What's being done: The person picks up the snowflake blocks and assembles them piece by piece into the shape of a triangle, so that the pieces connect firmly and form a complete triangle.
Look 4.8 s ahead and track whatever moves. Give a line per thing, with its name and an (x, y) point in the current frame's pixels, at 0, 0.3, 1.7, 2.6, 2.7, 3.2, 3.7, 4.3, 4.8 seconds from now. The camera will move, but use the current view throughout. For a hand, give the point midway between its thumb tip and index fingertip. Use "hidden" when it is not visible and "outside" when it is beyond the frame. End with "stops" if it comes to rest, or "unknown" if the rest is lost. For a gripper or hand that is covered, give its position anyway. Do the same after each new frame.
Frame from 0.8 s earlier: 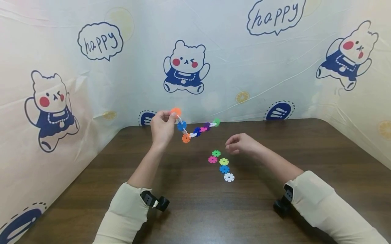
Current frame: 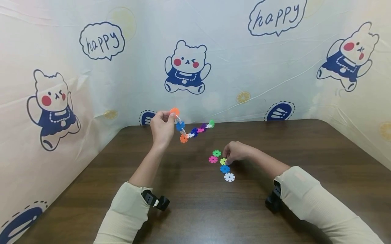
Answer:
multicolored snowflake block chain: (194, 132) (195, 133) (216, 141) (217, 141) (215, 139) (215, 135) (211, 134) stops
yellow snowflake block: (224, 161) (224, 161) (221, 119) (218, 119) (217, 120) (216, 119) (213, 118) (208, 117) (208, 117)
left hand: (168, 114) (168, 114) (198, 121) (206, 126) (205, 128) (206, 127) (202, 125) (198, 123) (197, 123)
right hand: (220, 162) (220, 162) (218, 118) (216, 119) (215, 120) (213, 120) (213, 121) (217, 150) (222, 173)

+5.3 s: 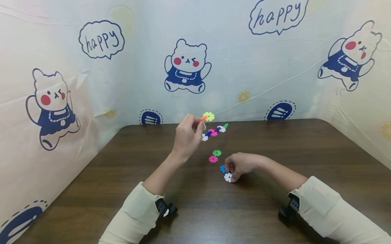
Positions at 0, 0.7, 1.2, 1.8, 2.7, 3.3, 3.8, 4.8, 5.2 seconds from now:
multicolored snowflake block chain: (209, 134) (210, 134) (211, 135) (216, 139) (222, 145) (223, 147) (222, 146) (221, 152) (219, 154)
yellow snowflake block: (209, 117) (210, 116) (212, 117) (217, 121) (223, 124) (222, 123) (219, 121) hidden hidden
white snowflake block: (229, 177) (229, 177) (230, 162) (234, 128) (234, 122) (232, 121) (228, 120) (220, 126) (218, 127)
left hand: (197, 124) (199, 123) (200, 124) (204, 126) (208, 128) (207, 127) (205, 124) (211, 124) (211, 126)
right hand: (224, 176) (224, 176) (225, 161) (231, 129) (230, 122) (227, 122) (223, 120) (216, 126) (213, 127)

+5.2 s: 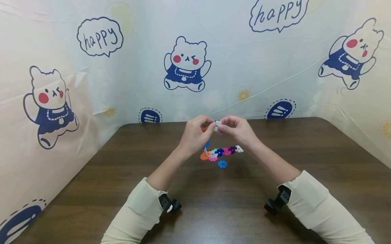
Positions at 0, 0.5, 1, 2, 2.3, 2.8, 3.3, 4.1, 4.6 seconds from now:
multicolored snowflake block chain: (219, 152) (209, 147) (205, 144) (207, 145) (208, 146) (210, 146) (212, 150) (212, 145) (213, 143)
white snowflake block: (218, 125) (206, 121) (202, 118) (203, 119) (205, 120) (210, 122) (216, 126) stops
blue snowflake block: (223, 164) (223, 164) (222, 164) (223, 164) (221, 154) (227, 133) (229, 122) (223, 124) (221, 124)
left hand: (210, 125) (200, 121) (195, 118) (197, 119) (199, 120) (204, 122) (208, 127) stops
right hand: (213, 126) (212, 143) (217, 163) (218, 162) (217, 151) (225, 131) (226, 122) (220, 123) (217, 124)

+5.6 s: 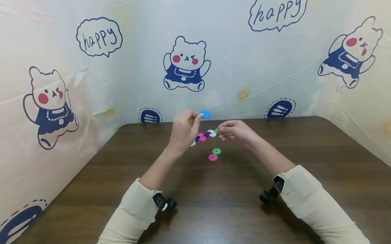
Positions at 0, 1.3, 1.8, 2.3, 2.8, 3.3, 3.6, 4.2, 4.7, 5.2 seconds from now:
multicolored snowflake block chain: (197, 140) (193, 135) (193, 137) (194, 138) (195, 140) (198, 141) (200, 142) (202, 144) (206, 147) (205, 148)
yellow snowflake block: (191, 121) (184, 117) (185, 118) (187, 120) (190, 122) (193, 123) (195, 124) (195, 125) hidden hidden
white snowflake block: (200, 116) (192, 111) (194, 112) (196, 114) (199, 117) (203, 118) (205, 119) (206, 121) (207, 122) (208, 125)
blue snowflake block: (205, 115) (197, 109) (198, 110) (199, 113) (203, 115) (207, 117) (209, 118) (211, 120) (213, 120) (214, 122)
green snowflake block: (216, 151) (216, 151) (216, 150) (218, 147) (217, 134) (220, 124) (221, 118) (221, 115) (221, 116) (222, 118)
left hand: (195, 117) (187, 113) (189, 114) (190, 116) (194, 118) (197, 120) (199, 121) (201, 122) stops
right hand: (214, 129) (211, 150) (212, 151) (215, 146) (215, 133) (217, 122) (218, 117) (219, 114) (217, 115) (218, 118)

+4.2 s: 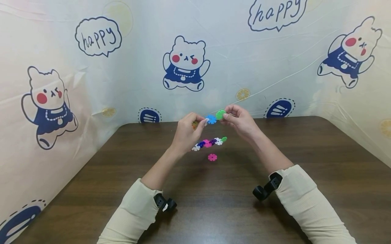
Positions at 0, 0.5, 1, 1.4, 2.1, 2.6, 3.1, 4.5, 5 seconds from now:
multicolored snowflake block chain: (202, 144) (205, 146) (205, 148) (210, 150) (215, 153) (213, 151) (203, 145) (193, 139) (193, 140)
blue snowflake block: (211, 120) (212, 120) (214, 122) (215, 120) (213, 126) (211, 126) hidden (181, 117) (182, 117)
green snowflake block: (221, 115) (220, 116) (222, 118) (222, 116) (217, 119) (214, 119) (201, 115) (189, 110) (190, 110)
left hand: (200, 122) (200, 122) (202, 124) (203, 122) (210, 120) (207, 121) (193, 117) (182, 113) (183, 114)
right hand: (218, 113) (217, 115) (218, 118) (218, 115) (214, 117) (211, 117) (210, 129) (206, 156) (207, 157)

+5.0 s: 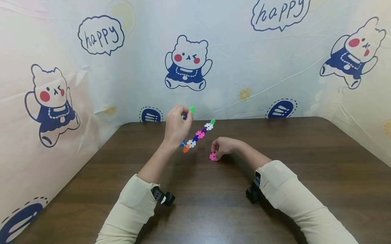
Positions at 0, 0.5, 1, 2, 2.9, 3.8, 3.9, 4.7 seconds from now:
multicolored snowflake block chain: (195, 139) (197, 140) (203, 143) (207, 148) (207, 147) (212, 145) (213, 145) (215, 136)
blue snowflake block: (185, 117) (187, 118) (193, 121) (208, 126) (202, 125) hidden hidden hidden
green snowflake block: (192, 110) (194, 112) (201, 115) (211, 119) (212, 121) (211, 119) (210, 118) (204, 111)
pink snowflake block: (213, 157) (216, 154) (224, 134) (223, 114) (218, 117) (217, 114) (217, 114) (209, 104)
left hand: (186, 114) (188, 115) (194, 117) (204, 122) (205, 124) (204, 120) (204, 120) (196, 112)
right hand: (209, 157) (214, 152) (220, 133) (218, 113) (214, 115) (216, 110) (219, 110) (232, 119)

